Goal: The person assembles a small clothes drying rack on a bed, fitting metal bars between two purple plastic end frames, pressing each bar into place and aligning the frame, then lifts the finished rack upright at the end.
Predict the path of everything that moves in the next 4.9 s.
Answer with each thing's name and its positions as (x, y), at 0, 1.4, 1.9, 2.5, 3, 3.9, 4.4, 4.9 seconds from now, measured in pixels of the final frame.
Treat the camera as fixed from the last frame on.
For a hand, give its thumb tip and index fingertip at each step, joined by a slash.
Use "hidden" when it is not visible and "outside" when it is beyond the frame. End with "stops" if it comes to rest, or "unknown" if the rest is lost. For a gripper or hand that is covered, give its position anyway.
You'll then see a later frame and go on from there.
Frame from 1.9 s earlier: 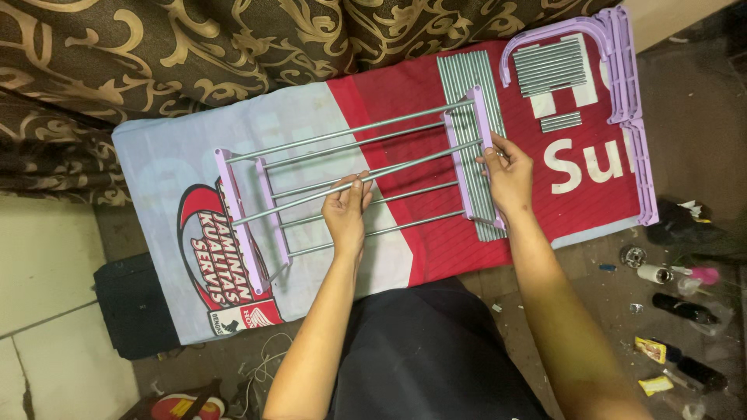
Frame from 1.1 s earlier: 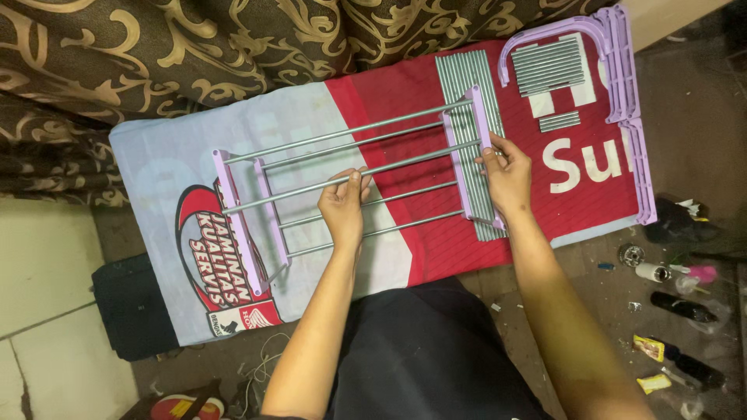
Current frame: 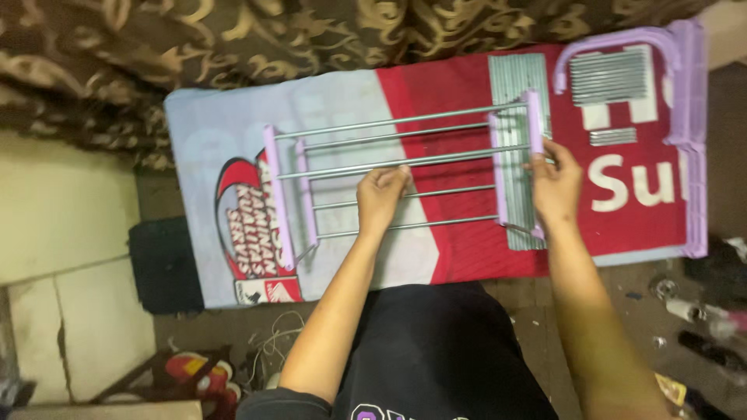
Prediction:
purple drying rack frame with metal bars: (409, 178) (422, 175) (423, 174) (422, 174) (421, 175) (422, 175) (408, 177) (401, 179)
left hand: (406, 167)/(404, 171) (293, 173)/(301, 176) (288, 170)/(305, 172) (291, 171)/(306, 170) (284, 169)/(305, 169) (285, 169)/(304, 168) (282, 187)/(269, 173) (390, 205)/(360, 163)
right hand: (536, 156)/(541, 140) (322, 178)/(317, 172) (323, 176)/(318, 171) (322, 175)/(314, 168) (322, 174)/(318, 168) (316, 175)/(311, 168) (479, 175)/(490, 155) (525, 206)/(560, 179)

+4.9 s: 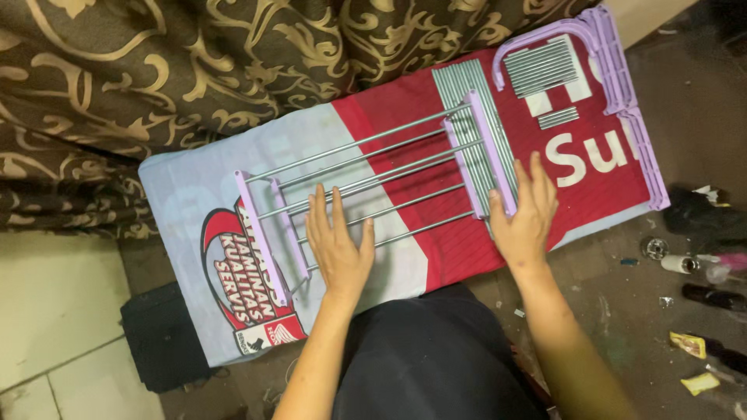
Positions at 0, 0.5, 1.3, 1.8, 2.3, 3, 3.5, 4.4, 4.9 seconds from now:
long metal bar: hidden hidden hidden (521, 125) (518, 130) (475, 138) (349, 241) (339, 248) (382, 222)
left hand: (369, 221)/(332, 187) (425, 221)/(395, 176) (549, 206)/(533, 158) (543, 202)/(530, 159) (548, 202)/(540, 167) (544, 200)/(555, 168) (420, 228)/(404, 227) (398, 226)/(396, 219) (436, 205)/(433, 197)
right hand: (494, 195)/(519, 164) (516, 210)/(549, 180) (531, 189)/(538, 170) (506, 189)/(509, 184) (508, 186)/(510, 183) (547, 187)/(541, 177) (464, 216)/(472, 212) (539, 158)/(525, 171) (503, 177)/(491, 174)

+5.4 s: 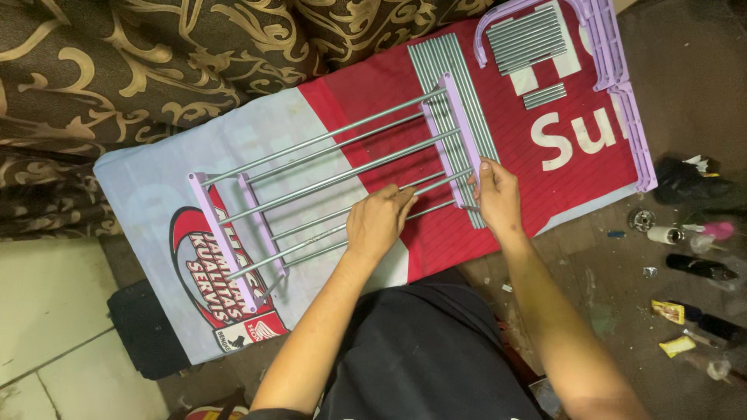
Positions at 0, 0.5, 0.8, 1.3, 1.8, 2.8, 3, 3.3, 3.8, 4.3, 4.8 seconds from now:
purple drying rack frame with metal bars: (344, 191) (342, 191) (342, 189) (343, 189) (343, 189) (357, 189) (361, 183) (364, 177) (367, 178) stops
long metal bar: (350, 223) (351, 221) (354, 219) (355, 218) (354, 218) (367, 210) stops
left hand: (415, 199)/(412, 191) (419, 196)/(414, 191) (419, 196)/(415, 191) (419, 194)/(417, 193) (413, 197)/(402, 196) (406, 200)/(399, 185) (293, 229)/(289, 217) (243, 255)/(245, 245) (256, 247)/(268, 249) (261, 247)/(273, 247) (263, 246)/(278, 246)
right hand: (484, 164)/(472, 159) (481, 166)/(471, 158) (479, 166)/(470, 160) (480, 166)/(470, 159) (482, 166)/(471, 161) (494, 162)/(484, 155) (499, 158)/(494, 147) (448, 155)/(451, 145) (272, 254)/(266, 242) (272, 249)/(263, 244) (273, 248)/(263, 243)

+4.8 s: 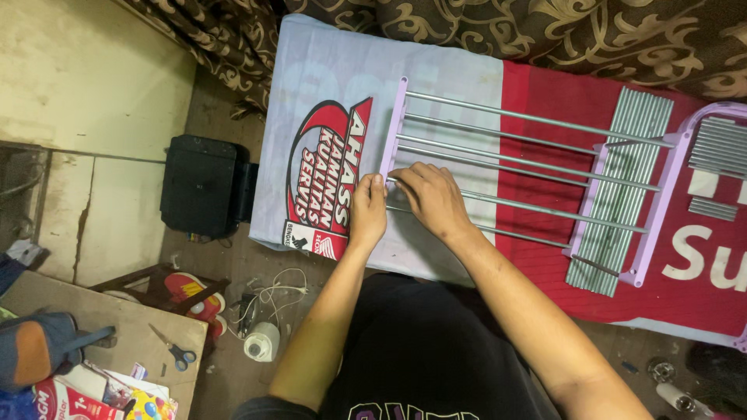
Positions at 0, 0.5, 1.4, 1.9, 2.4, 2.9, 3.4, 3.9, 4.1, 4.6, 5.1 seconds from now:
long metal bar: hidden hidden hidden hidden hidden hidden hidden hidden hidden (600, 193) (619, 197)
left hand: (377, 177)/(385, 186) (377, 177)/(385, 185) (377, 176)/(386, 186) (369, 177)/(378, 182) (441, 184)/(425, 142) (546, 227)/(551, 170) (639, 271)/(652, 214) (684, 314)/(695, 275) (651, 297)/(647, 266) (602, 277)/(592, 256) (606, 266)/(593, 249)
right hand: (399, 186)/(393, 176) (399, 185)/(394, 174) (399, 185)/(393, 173) (403, 186)/(404, 170) (560, 214)/(587, 193) (624, 256)/(678, 241) (676, 268)/(727, 252) (635, 261)/(647, 246) (611, 266)/(611, 252) (589, 261)/(595, 250) (612, 261)/(609, 258)

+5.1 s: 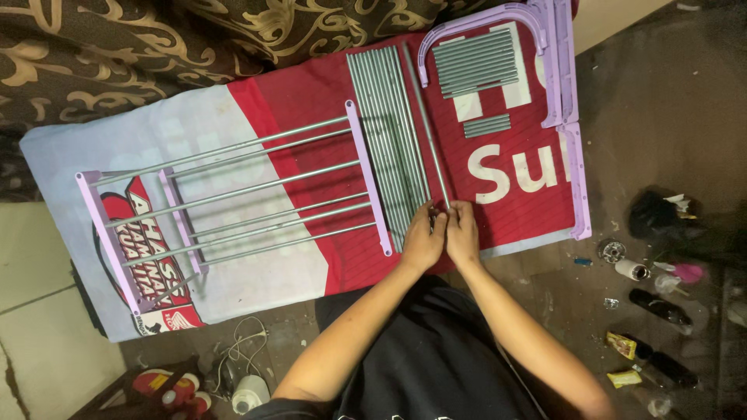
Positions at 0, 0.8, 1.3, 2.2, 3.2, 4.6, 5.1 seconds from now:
long metal bar: (432, 142) (335, 142) (250, 235) (282, 241) (285, 265) (295, 274) (284, 270)
left hand: (442, 214)/(432, 200) (339, 169)/(364, 183) (92, 237)/(129, 230) (172, 262)/(185, 254) (269, 278)/(273, 266) (284, 281)/(293, 268) (277, 278)/(284, 266)
right hand: (451, 205)/(452, 201) (421, 253)/(421, 268) (419, 254)/(420, 246) (408, 211)/(393, 201) (401, 229)/(391, 223) (423, 227)/(426, 213) (422, 229)/(427, 213)

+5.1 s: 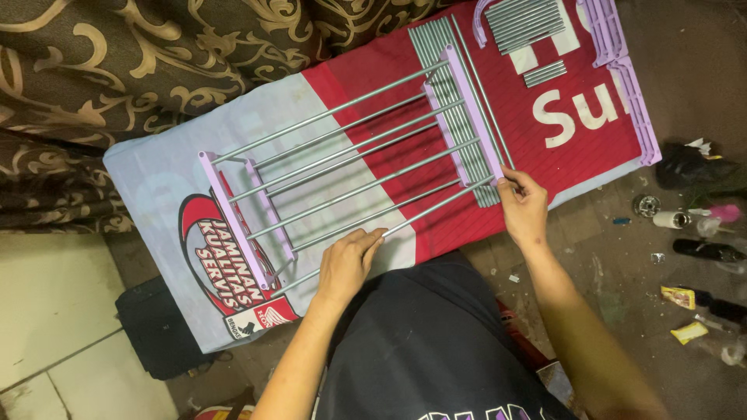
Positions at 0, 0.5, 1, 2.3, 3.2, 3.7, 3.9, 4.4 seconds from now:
purple drying rack frame with metal bars: (355, 168) (354, 168) (354, 168) (360, 167) (372, 158) (373, 160) (373, 160) (362, 164)
long metal bar: (383, 236) (381, 232) (380, 231) (386, 223) (392, 220) (392, 219) (393, 219) (388, 222)
left hand: (381, 242)/(384, 231) (380, 236)/(384, 229) (383, 231)/(386, 227) (381, 228)/(369, 223) (283, 264)/(287, 253) (289, 264)/(295, 256) (289, 263)/(294, 255) (279, 258)/(263, 238)
right hand: (501, 181)/(501, 167) (502, 179)/(500, 166) (502, 179)/(499, 167) (508, 176)/(508, 163) (304, 265)/(297, 257) (303, 264)/(296, 256) (303, 264)/(295, 256) (289, 246)/(282, 233)

